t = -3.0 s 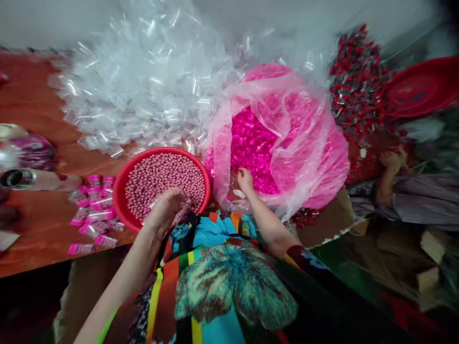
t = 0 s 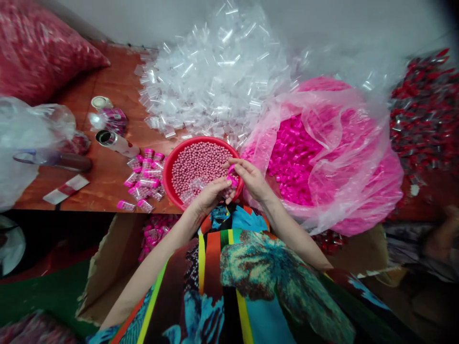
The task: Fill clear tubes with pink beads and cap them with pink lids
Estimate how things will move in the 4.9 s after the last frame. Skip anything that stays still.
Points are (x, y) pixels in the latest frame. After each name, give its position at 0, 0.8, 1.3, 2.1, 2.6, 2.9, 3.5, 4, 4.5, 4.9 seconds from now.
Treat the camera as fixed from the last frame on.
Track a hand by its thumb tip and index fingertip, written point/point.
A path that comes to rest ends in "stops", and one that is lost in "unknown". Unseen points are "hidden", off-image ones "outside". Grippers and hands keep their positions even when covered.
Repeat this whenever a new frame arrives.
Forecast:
pink plastic lid: (233, 179) (230, 177) (223, 183) hidden hidden hidden hidden hidden hidden hidden
clear plastic tube: hidden hidden hidden (195, 184) (199, 180) (200, 186) (199, 188) (203, 188) (206, 187) (191, 177)
left hand: (235, 182)/(232, 189) (235, 187)/(234, 181) (227, 183)/(227, 191) (191, 188)/(193, 181) (197, 184)/(198, 178) (199, 188)/(199, 185) (194, 185)/(197, 191) (207, 191)/(207, 182) (199, 193)/(201, 186) (192, 176)/(198, 176)
right hand: (231, 169)/(224, 164) (227, 193)/(224, 171) (218, 195)/(220, 184) (199, 186)/(198, 180) (206, 183)/(202, 173) (204, 189)/(198, 184) (204, 191)/(202, 182) (204, 182)/(209, 181) (204, 183)/(205, 180) (207, 192)/(204, 190)

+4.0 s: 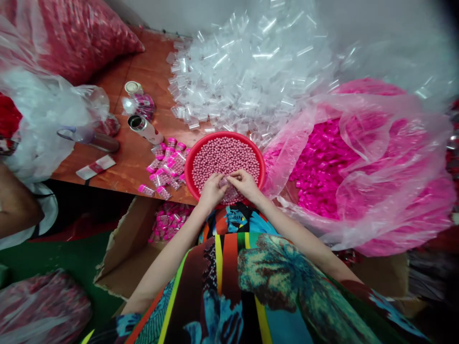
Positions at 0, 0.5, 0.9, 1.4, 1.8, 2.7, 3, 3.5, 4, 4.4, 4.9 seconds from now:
clear plastic tube: (224, 182) (226, 181) (212, 169) (228, 176) (232, 174) (239, 182) (238, 181) (238, 181) (247, 180) (243, 182) (245, 186)
pink plastic lid: hidden hidden hidden hidden hidden hidden hidden (301, 188) (250, 167) (244, 170) (246, 175)
left hand: (227, 185)/(228, 176) (218, 186)/(221, 179) (213, 168)/(218, 169) (227, 175)/(230, 168) (231, 178)/(231, 168) (240, 171)/(240, 176) (237, 162)/(241, 174) (232, 167)/(239, 167) (249, 179)/(248, 172) (244, 178)/(244, 171) (249, 180)/(247, 175)
right hand: (226, 176)/(230, 176) (226, 177)/(226, 174) (227, 186)/(223, 184) (242, 181)/(238, 180) (239, 174)/(235, 171) unknown

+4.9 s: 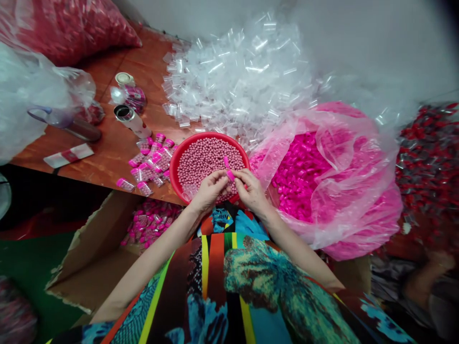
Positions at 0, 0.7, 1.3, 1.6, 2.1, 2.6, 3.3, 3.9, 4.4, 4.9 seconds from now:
clear plastic tube: (229, 184) (232, 185) (232, 184) (236, 179) (234, 183) (231, 183) (233, 185) (233, 185) (222, 183) hidden
pink plastic lid: (230, 174) (230, 176) (236, 173) (242, 168) (236, 173) (231, 173) (234, 175) (233, 175) (220, 172) hidden
left hand: (233, 178)/(231, 175) (231, 178)/(231, 178) (236, 179)/(236, 175) (238, 181)/(238, 172) (240, 180)/(237, 175) (234, 178)/(233, 176) (240, 180)/(236, 182) (237, 177)/(236, 184) (217, 172)/(218, 176) (175, 166)/(174, 161)
right hand: (234, 179)/(227, 176) (225, 189)/(229, 172) (231, 178)/(234, 170) (243, 169)/(244, 166) (238, 171)/(239, 171) (223, 192)/(229, 168) (228, 190)/(230, 171) (226, 189)/(231, 172) (219, 190)/(225, 171) (211, 187)/(207, 182)

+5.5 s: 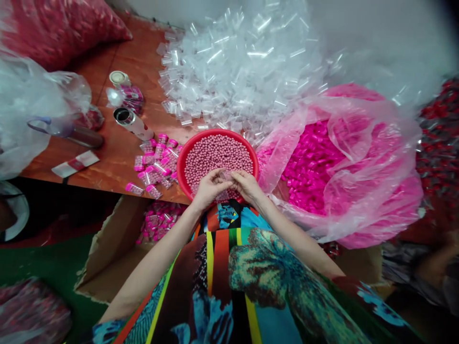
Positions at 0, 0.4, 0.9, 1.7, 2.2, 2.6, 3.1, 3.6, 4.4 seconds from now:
clear plastic tube: (225, 177) (212, 176) (221, 168) (236, 177) (244, 184) (250, 181) (252, 174) (258, 178) (257, 179)
left hand: (232, 183)/(226, 171) (216, 177)/(217, 171) (223, 171)/(224, 168) (239, 163)/(241, 170) (249, 179)/(245, 175) (251, 167)/(252, 173) (252, 176)/(252, 164) (260, 178)/(258, 172) (261, 181)/(262, 173)
right hand: (229, 172)/(231, 177) (226, 176)/(230, 184) (242, 182)/(243, 188) (255, 173)/(253, 173) (299, 182)/(297, 185) unknown

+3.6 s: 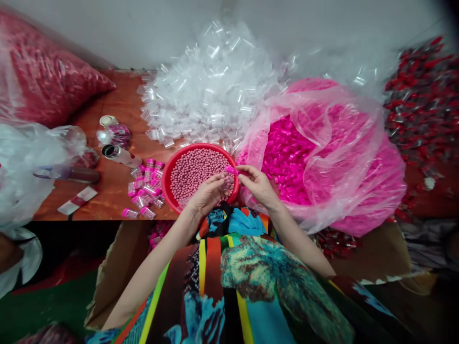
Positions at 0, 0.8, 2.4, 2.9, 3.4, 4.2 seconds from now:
pink plastic lid: (232, 170) (226, 172) (246, 169) (248, 168) (249, 170) (249, 172)
right hand: (237, 176)/(234, 169) (229, 173)/(229, 174) (247, 173)/(249, 171) (250, 172)/(254, 171) stops

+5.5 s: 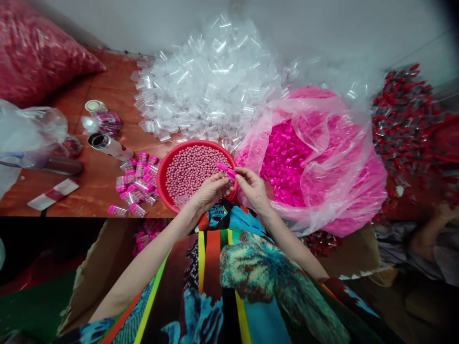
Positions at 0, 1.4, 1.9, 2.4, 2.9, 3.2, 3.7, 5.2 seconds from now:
clear plastic tube: (229, 183) (229, 187) (234, 195) (232, 187) (231, 192) (224, 195) (137, 180) hidden
pink plastic lid: (229, 171) (229, 177) (240, 186) (235, 176) (230, 183) (225, 187) (138, 172) hidden
left hand: (232, 179)/(231, 178) (234, 182)/(232, 184) (241, 191)/(238, 195) (235, 177)/(235, 186) (239, 187)/(233, 194) (232, 187)/(227, 197) (146, 173)/(144, 170) (212, 188)/(211, 181)
right hand: (235, 175)/(233, 171) (234, 182)/(228, 182) (243, 166)/(227, 175) (223, 194)/(230, 172) (225, 196)/(226, 177) (219, 201)/(218, 185) (202, 202)/(197, 194) (260, 182)/(258, 179)

